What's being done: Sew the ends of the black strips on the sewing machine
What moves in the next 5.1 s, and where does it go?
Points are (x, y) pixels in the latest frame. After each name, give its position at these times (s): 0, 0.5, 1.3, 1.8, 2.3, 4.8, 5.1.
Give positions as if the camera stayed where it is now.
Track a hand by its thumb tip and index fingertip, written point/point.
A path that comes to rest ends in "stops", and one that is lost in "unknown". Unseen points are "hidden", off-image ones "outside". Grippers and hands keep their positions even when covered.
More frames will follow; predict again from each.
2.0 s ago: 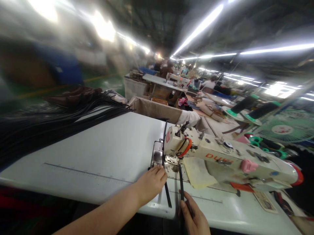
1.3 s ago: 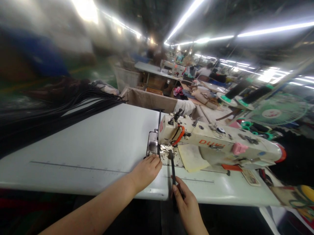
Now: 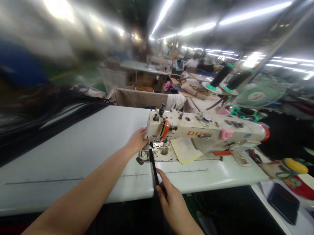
black strip: hidden hidden (146, 118) (129, 126) (113, 135) hidden hidden
black strip: (157, 181) (155, 177) (155, 174) (153, 159) (152, 156) stops
small metal thread snips: hidden (159, 178) (160, 175) (153, 167) (134, 162) hidden hidden
right hand: (160, 187)/(157, 170) (157, 180)/(154, 167) (159, 177)/(155, 165) (155, 168)/(150, 166) (133, 158)/(131, 166) (157, 170)/(152, 157) (156, 170)/(152, 157)

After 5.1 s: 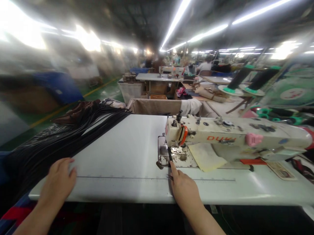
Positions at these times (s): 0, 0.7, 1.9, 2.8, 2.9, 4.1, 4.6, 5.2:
black strip: (171, 160) (172, 171) (167, 151) (169, 149) (170, 150) hidden (156, 132) (148, 142)
left hand: (75, 164)/(76, 158) (170, 173)/(172, 162) (175, 176)/(172, 162) (170, 163)/(170, 155) (169, 163)/(170, 154) (168, 143)/(171, 141) (163, 148)/(164, 148) (164, 159)/(165, 156)
right hand: (175, 177)/(171, 163) (174, 179)/(174, 164) (186, 175)/(182, 167) (187, 178)/(182, 169) (187, 178)/(182, 169) (187, 180)/(182, 170) stops

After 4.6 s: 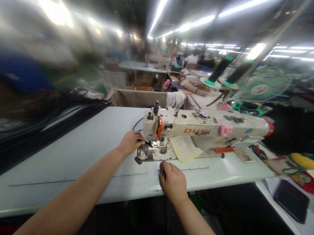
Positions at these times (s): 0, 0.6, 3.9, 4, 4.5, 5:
black strip: (136, 125) (125, 137) (146, 172) (147, 173) (152, 180) (154, 178)
black strip: hidden hidden outside (278, 224) (214, 191) (188, 185)
left hand: (144, 141)/(145, 141) (145, 153)/(146, 149) (145, 163)/(149, 162) (146, 164)/(150, 162) (147, 163)/(154, 160) (150, 162)/(154, 159)
right hand: (165, 170)/(161, 164) (165, 171)/(161, 165) (271, 217)/(253, 215) (265, 211)/(249, 210) (203, 197)/(202, 194) (182, 194)/(179, 183)

